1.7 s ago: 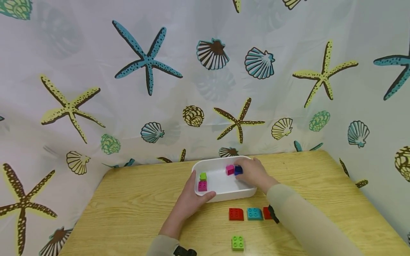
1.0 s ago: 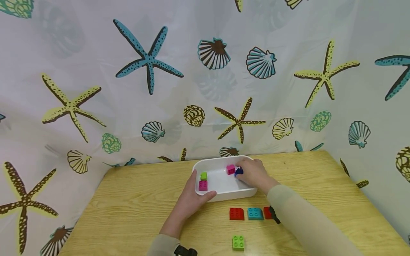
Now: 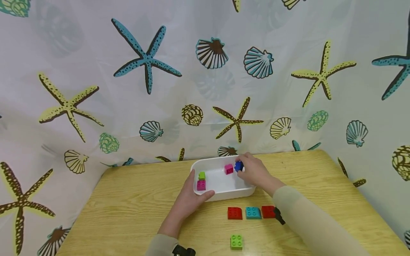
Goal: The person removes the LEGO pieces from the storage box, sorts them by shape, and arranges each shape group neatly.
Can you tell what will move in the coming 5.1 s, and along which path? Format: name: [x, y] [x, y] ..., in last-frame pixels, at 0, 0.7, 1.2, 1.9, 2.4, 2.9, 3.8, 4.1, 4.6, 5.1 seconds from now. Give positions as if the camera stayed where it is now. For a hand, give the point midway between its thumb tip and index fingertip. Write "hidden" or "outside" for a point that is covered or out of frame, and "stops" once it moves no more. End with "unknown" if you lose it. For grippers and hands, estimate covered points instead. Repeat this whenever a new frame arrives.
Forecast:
blue square LEGO brick: [239, 166] [238, 168] [242, 171] [247, 181] [254, 192] [258, 212] [257, 237] [256, 238] stops
right hand: [223, 163] [224, 164] [228, 168] [233, 176] [239, 186] [242, 205] [240, 228] stops

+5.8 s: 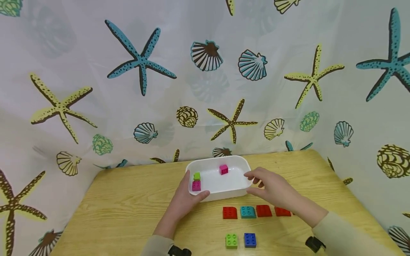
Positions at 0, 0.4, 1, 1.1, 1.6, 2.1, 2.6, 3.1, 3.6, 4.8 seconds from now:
pink square LEGO brick: [224, 169] [224, 169] [223, 171] [223, 171] [224, 171] [224, 173] [224, 175] [222, 176] [224, 173] [240, 180]
right hand: [231, 179] [223, 165] [212, 167] [211, 168] [211, 166] [211, 167] [212, 168] [210, 172] [210, 171] [225, 177]

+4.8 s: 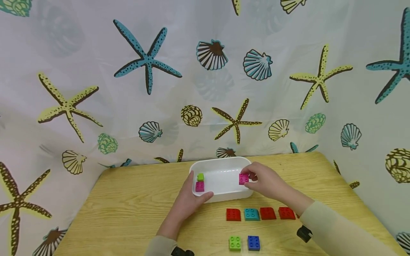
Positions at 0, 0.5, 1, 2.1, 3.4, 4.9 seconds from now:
pink square LEGO brick: [243, 178] [256, 185] [264, 196] [275, 237] [275, 242] [275, 242]
right hand: [228, 175] [238, 181] [245, 191] [255, 226] [246, 193] [198, 169]

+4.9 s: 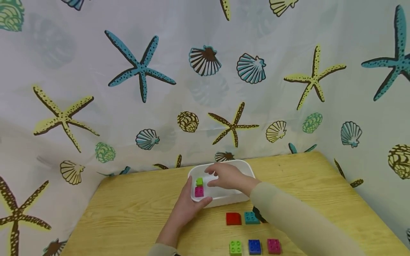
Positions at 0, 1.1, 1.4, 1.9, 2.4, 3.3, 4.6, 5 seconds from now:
lime green square LEGO brick: [199, 182] [199, 183] [200, 183] [209, 185] [214, 183] [221, 179] [258, 184] [270, 189]
right hand: [196, 173] [192, 179] [193, 179] [199, 179] [201, 180] [207, 175] [243, 179] [253, 185]

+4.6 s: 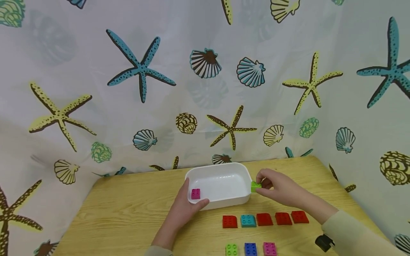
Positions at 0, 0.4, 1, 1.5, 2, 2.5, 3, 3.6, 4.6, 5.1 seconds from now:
lime green square LEGO brick: [256, 187] [268, 192] [281, 209] [288, 225] [290, 239] [291, 247] [291, 252] stops
right hand: [241, 181] [251, 188] [263, 204] [270, 218] [272, 229] [268, 235] [268, 240] [266, 240] [247, 193] [223, 177]

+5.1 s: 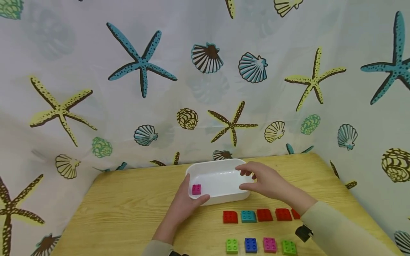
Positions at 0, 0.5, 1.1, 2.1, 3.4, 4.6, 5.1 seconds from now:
right hand: [224, 173] [212, 170] [201, 172] [192, 180] stops

